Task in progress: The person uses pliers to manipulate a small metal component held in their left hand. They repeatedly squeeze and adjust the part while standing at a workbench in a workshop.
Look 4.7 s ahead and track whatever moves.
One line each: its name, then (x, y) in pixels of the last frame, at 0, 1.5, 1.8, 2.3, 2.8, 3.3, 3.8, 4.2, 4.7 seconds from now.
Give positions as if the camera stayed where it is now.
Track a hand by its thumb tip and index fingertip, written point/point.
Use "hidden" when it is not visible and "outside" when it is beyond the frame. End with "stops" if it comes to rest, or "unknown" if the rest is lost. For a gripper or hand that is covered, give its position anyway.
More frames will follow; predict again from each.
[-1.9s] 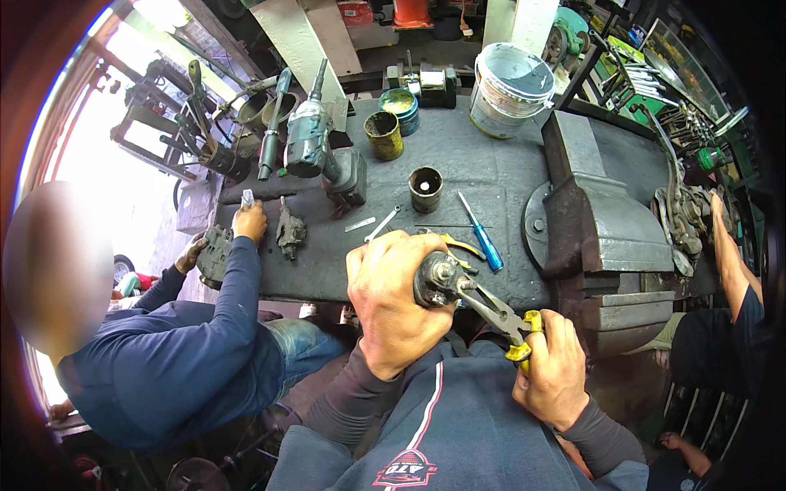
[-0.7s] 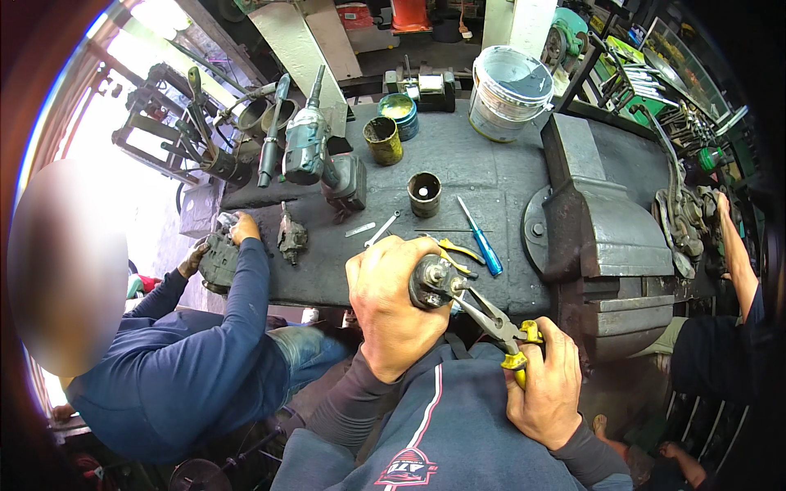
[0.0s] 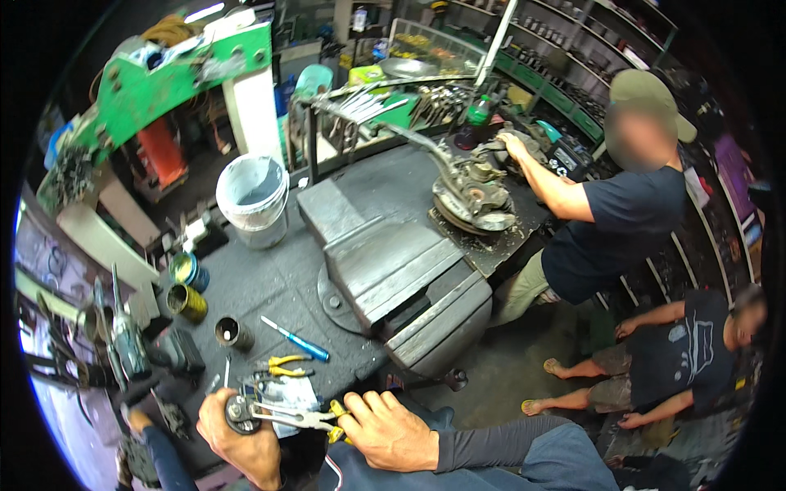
yellow-handled long-nose pliers: (314, 420) (394, 296) (394, 296) (353, 315) (347, 316) (331, 333) (337, 327) stops
cylindrical starter solenoid with terminal studs: (242, 412) (270, 407) (273, 411) (273, 406) stops
left hand: (255, 407)/(233, 394) (288, 399)/(260, 392) (291, 401)/(264, 393) (291, 398)/(265, 387) (293, 398)/(267, 387) (284, 397)/(258, 388) (289, 397)/(263, 388) stops
right hand: (357, 437)/(347, 419) (398, 324)/(412, 301) (398, 323)/(412, 302) (365, 345)/(377, 324) (364, 348)/(372, 327) (356, 362)/(358, 333) (362, 355)/(366, 330) stops

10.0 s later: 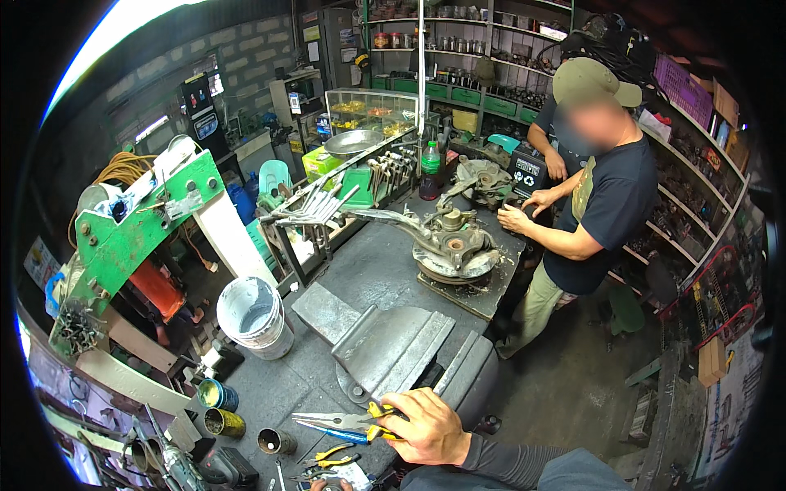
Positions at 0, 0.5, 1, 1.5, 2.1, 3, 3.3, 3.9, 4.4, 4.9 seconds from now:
yellow-handled long-nose pliers: (356, 422) (358, 423) (362, 419) (344, 457) (390, 473) (387, 474) (388, 474) (392, 477) (392, 477) (379, 474)
cylindrical starter solenoid with terminal studs: hidden (333, 490) (334, 490) (322, 489) outside outside outside outside outside outside
left hand: (347, 482)/(320, 479) (348, 483)/(320, 479) (346, 482)/(329, 482) (305, 485)/(306, 471) outside/(301, 488) outside/(294, 488) outside/(293, 488) outside outside outside
right hand: (387, 437)/(381, 419) (388, 438)/(381, 419) (391, 435)/(387, 418) (365, 481)/(366, 464) (422, 486)/(409, 475) (422, 487)/(399, 475) (427, 488)/(402, 476) (429, 485)/(403, 476) (418, 469)/(397, 465) (417, 489)/(389, 476)

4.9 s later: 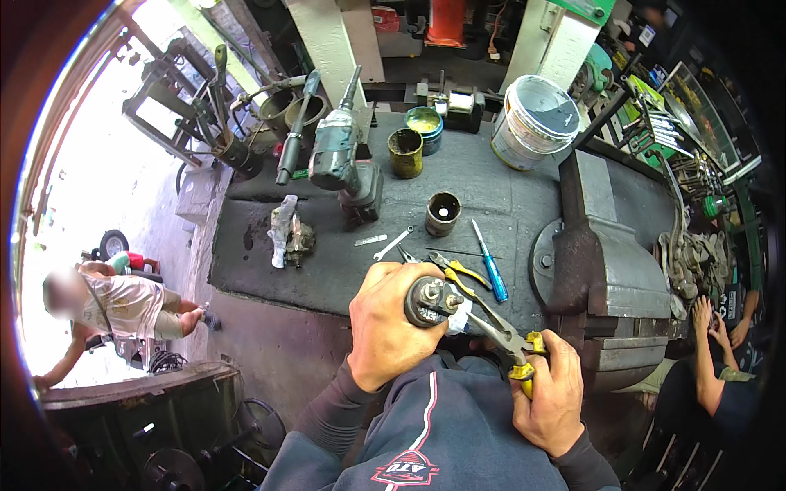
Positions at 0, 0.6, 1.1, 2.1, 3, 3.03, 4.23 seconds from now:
yellow-handled long-nose pliers: (515, 342) (504, 351) (511, 352) (520, 342) (505, 358) (504, 357) (516, 355)
cylindrical starter solenoid with terminal studs: (430, 302) (443, 305) (442, 315) (436, 309) (445, 313) (445, 313) (438, 341)
left hand: (438, 313)/(438, 278) (444, 308)/(443, 270) (446, 319)/(449, 288) (440, 336)/(451, 298) (446, 312)/(445, 274) (446, 312)/(445, 275) (428, 364)/(453, 331)
right hand: (516, 388)/(525, 355) (499, 395)/(511, 361) (523, 385)/(525, 361) (532, 381)/(531, 351) (498, 403)/(510, 366) (498, 403)/(510, 366) (537, 376)/(534, 354)

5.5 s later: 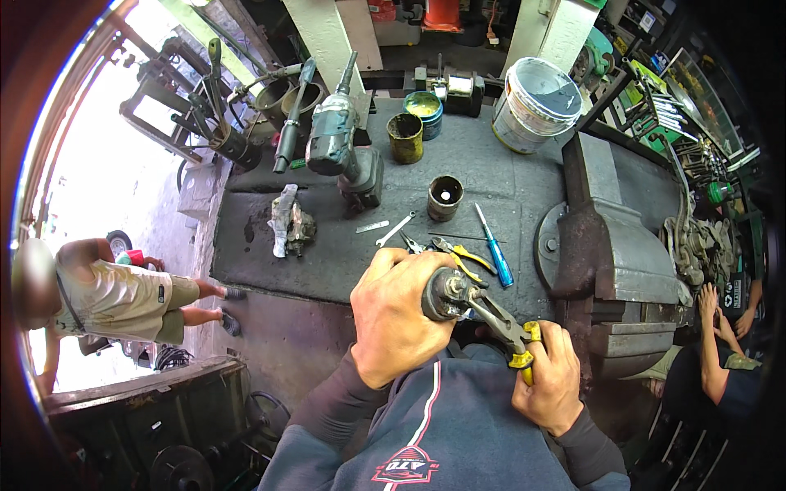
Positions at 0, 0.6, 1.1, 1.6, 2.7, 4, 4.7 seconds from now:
yellow-handled long-nose pliers: (510, 333) (520, 332) (507, 336) (506, 340) (519, 345) (520, 351) (536, 338)
cylindrical starter solenoid with terminal studs: (447, 295) (440, 314) (439, 290) (440, 296) (437, 309) (445, 329) (440, 338)
left hand: (446, 305)/(449, 270) (436, 359)/(451, 318) (444, 308)/(442, 270) (441, 300)/(441, 270) (446, 328)/(447, 292) (443, 349)/(454, 311) (447, 388)/(458, 345)
right hand: (525, 372)/(526, 349) (537, 365)/(533, 339) (510, 385)/(519, 353) (512, 387)/(518, 359) (530, 388)/(531, 356) (537, 376)/(537, 359) (544, 370)/(542, 347)

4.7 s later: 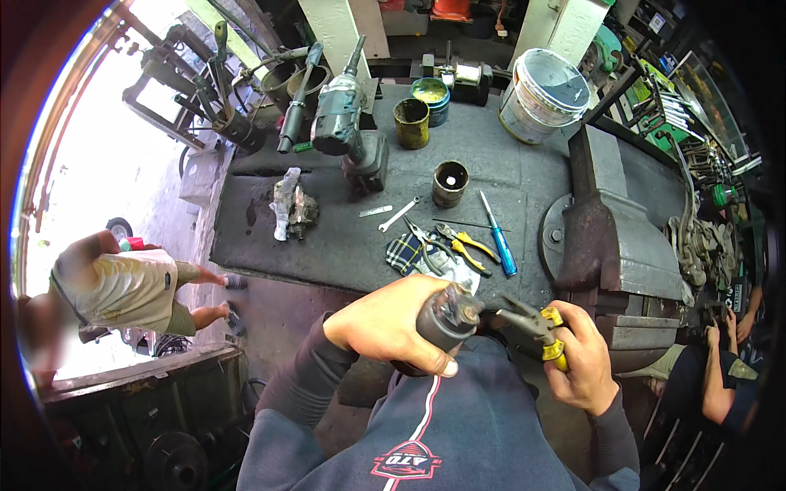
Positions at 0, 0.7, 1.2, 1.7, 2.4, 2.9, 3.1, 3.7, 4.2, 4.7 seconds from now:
yellow-handled long-nose pliers: (540, 328) (541, 332) (531, 330) (522, 335) (521, 344) (517, 348) (517, 348) (514, 349) (508, 350) (521, 342)
cylindrical starter solenoid with terminal studs: (443, 323) (441, 324) (446, 310) (443, 295) (446, 308) (442, 319) (440, 320) (437, 326) (432, 333) (427, 324)
left hand: (449, 374)/(462, 330) (462, 363)/(474, 317) (471, 326)/(472, 283) (470, 318)/(455, 269) (452, 322)/(460, 278) (440, 341)/(459, 293) (440, 344)/(460, 296) (434, 358)/(461, 310) (424, 376)/(462, 332) (429, 369)/(461, 318)
right hand: (547, 361)/(546, 337) (536, 372)/(539, 351) (530, 373)/(535, 349) (529, 385)/(536, 350) (534, 383)/(537, 360) (533, 383)/(534, 363) (536, 380)/(534, 361) (536, 378)/(532, 360) (529, 373)/(525, 358) (530, 377)/(527, 353)

